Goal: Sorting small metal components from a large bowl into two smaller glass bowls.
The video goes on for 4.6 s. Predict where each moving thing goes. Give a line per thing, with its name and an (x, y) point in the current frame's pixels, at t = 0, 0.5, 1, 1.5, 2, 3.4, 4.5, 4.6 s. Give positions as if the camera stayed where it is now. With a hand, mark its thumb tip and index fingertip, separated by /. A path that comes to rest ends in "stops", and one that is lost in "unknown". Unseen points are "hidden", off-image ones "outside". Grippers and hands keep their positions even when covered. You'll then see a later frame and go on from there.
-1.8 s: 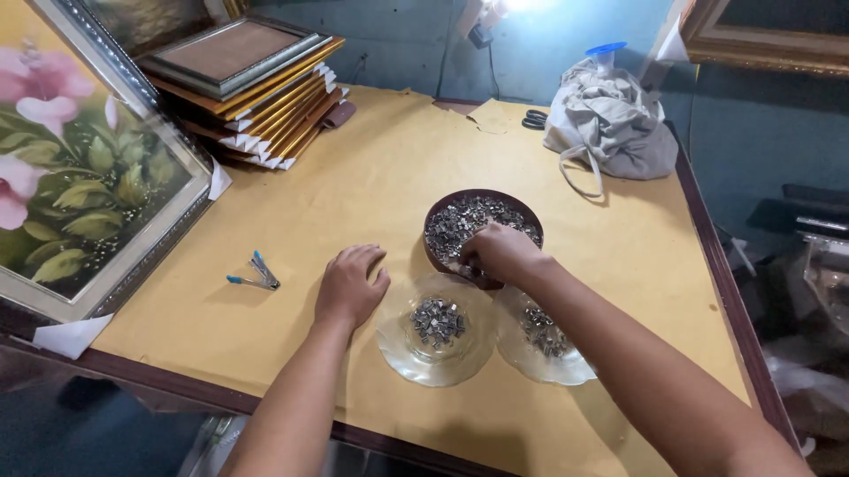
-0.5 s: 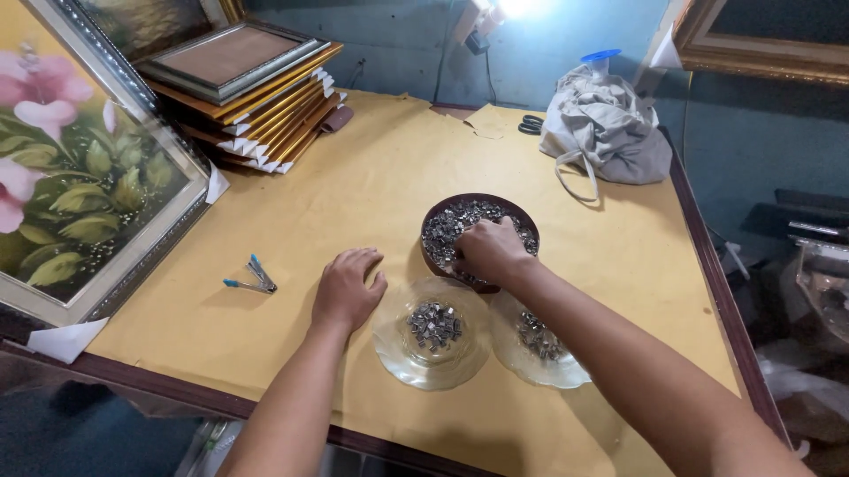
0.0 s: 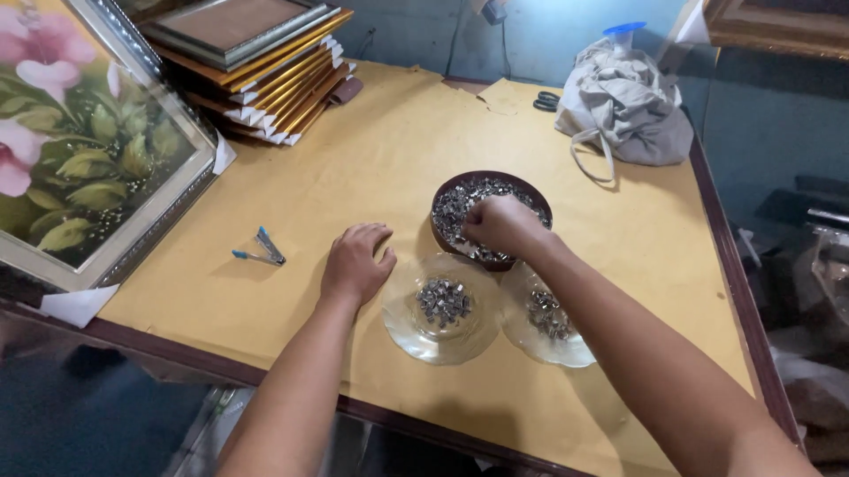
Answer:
small silver metal clip: hidden hidden hidden (477, 211) (471, 253) hidden hidden hidden
right hand: (462, 234)/(466, 236) (453, 241)/(451, 239) (469, 242)/(468, 239) (478, 221)/(477, 209) (483, 262)/(474, 250) (515, 231)/(509, 232) (513, 241)/(511, 239) (512, 241)/(510, 239)

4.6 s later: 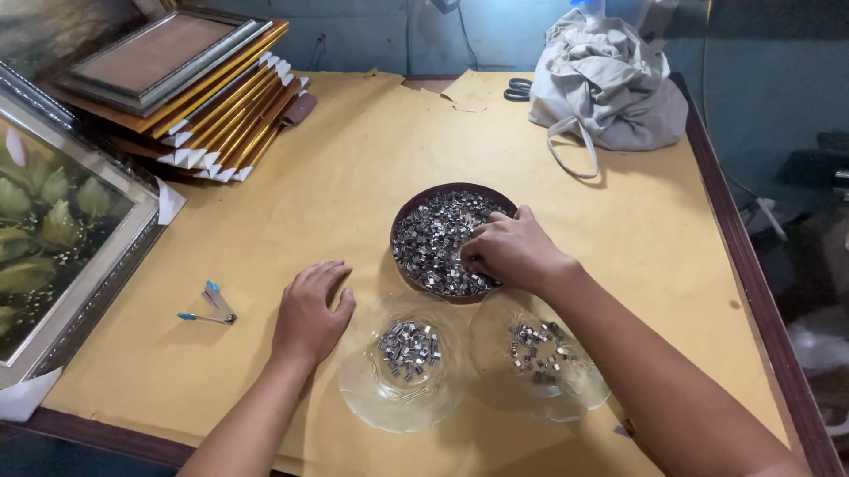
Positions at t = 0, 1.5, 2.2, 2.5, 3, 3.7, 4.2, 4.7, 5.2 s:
small silver metal clip: hidden hidden hidden hidden hidden hidden (458, 252) (515, 306) (525, 330)
left hand: (347, 293)/(349, 270) (350, 293)/(351, 268) (346, 281)/(347, 300) (366, 312)/(349, 318) (341, 274)/(348, 287) (340, 270)/(341, 257) stops
right hand: (473, 270)/(471, 267) (471, 293)/(479, 284) (504, 288)/(519, 279) (498, 280)/(505, 274) (501, 250)/(497, 253) (473, 252)/(448, 261) (477, 245)/(458, 262) (516, 303)/(525, 304) (539, 324)/(530, 325)

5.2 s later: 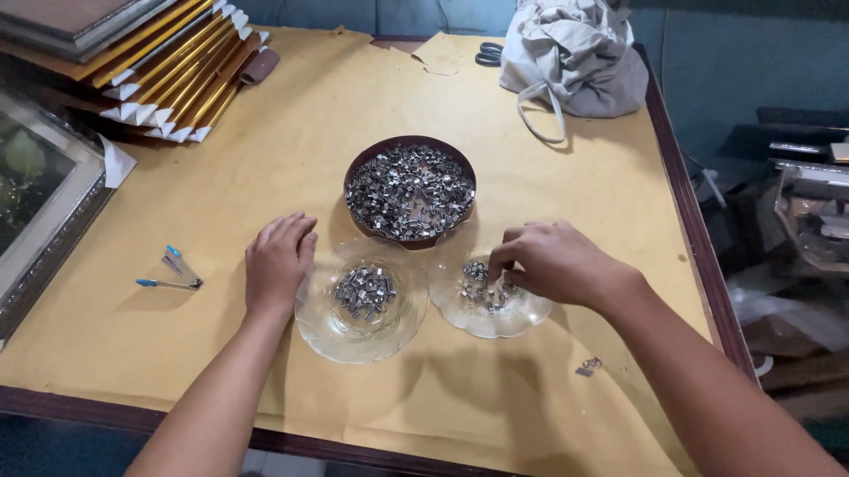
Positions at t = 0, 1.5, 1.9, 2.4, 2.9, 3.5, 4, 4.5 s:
right hand: (509, 276)/(500, 278) (435, 220)/(433, 215) (439, 214)/(438, 209) (433, 221)/(436, 216) (417, 204)/(422, 204) (437, 193)/(432, 182) (430, 215)/(439, 217) (422, 205)/(432, 215)

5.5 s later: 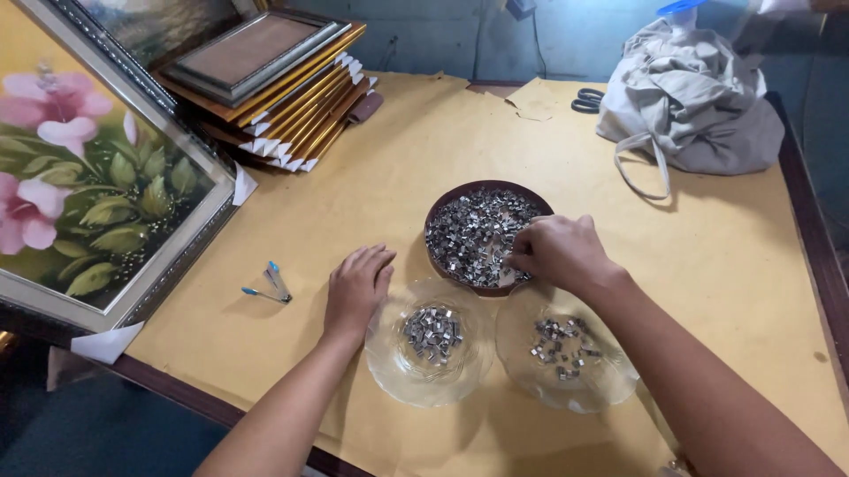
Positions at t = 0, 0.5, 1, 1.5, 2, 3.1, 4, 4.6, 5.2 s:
right hand: (511, 260)/(521, 262) (490, 268)/(508, 271) (501, 274)/(509, 269) (488, 261)/(500, 262) (504, 261)/(494, 262) (468, 270)/(462, 267) (507, 271)/(500, 268) (508, 271)/(505, 267) (511, 268)/(511, 264)

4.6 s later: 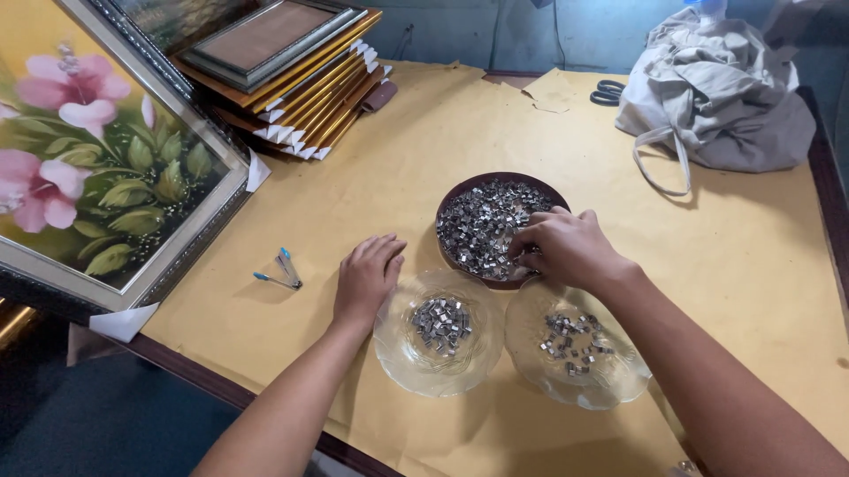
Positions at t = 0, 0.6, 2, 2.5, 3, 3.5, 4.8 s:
right hand: (521, 262)/(518, 258) (524, 259)/(524, 255) (517, 266)/(516, 261) (515, 272)/(514, 266) (531, 257)/(538, 257) (563, 267)/(556, 273) (532, 256)/(538, 260)

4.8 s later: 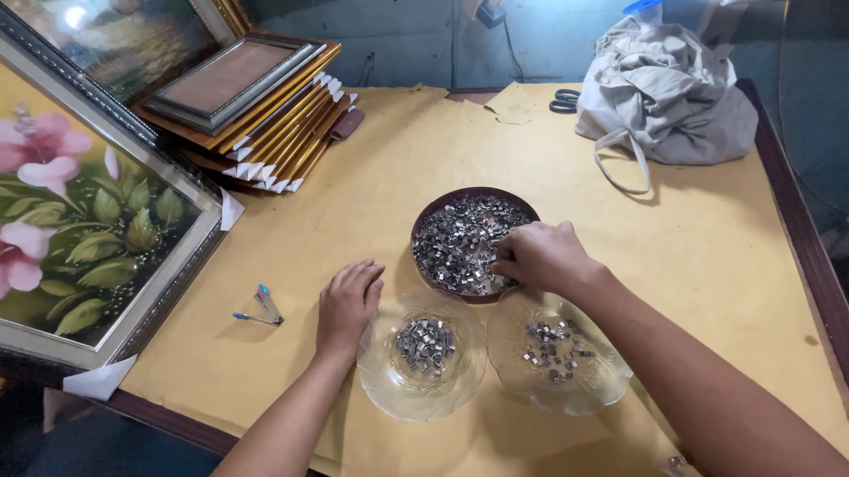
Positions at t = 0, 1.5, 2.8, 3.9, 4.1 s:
right hand: (501, 267)/(508, 270) (494, 276)/(504, 274) (471, 285)/(474, 284) (473, 273)/(480, 275) (468, 274)/(479, 274)

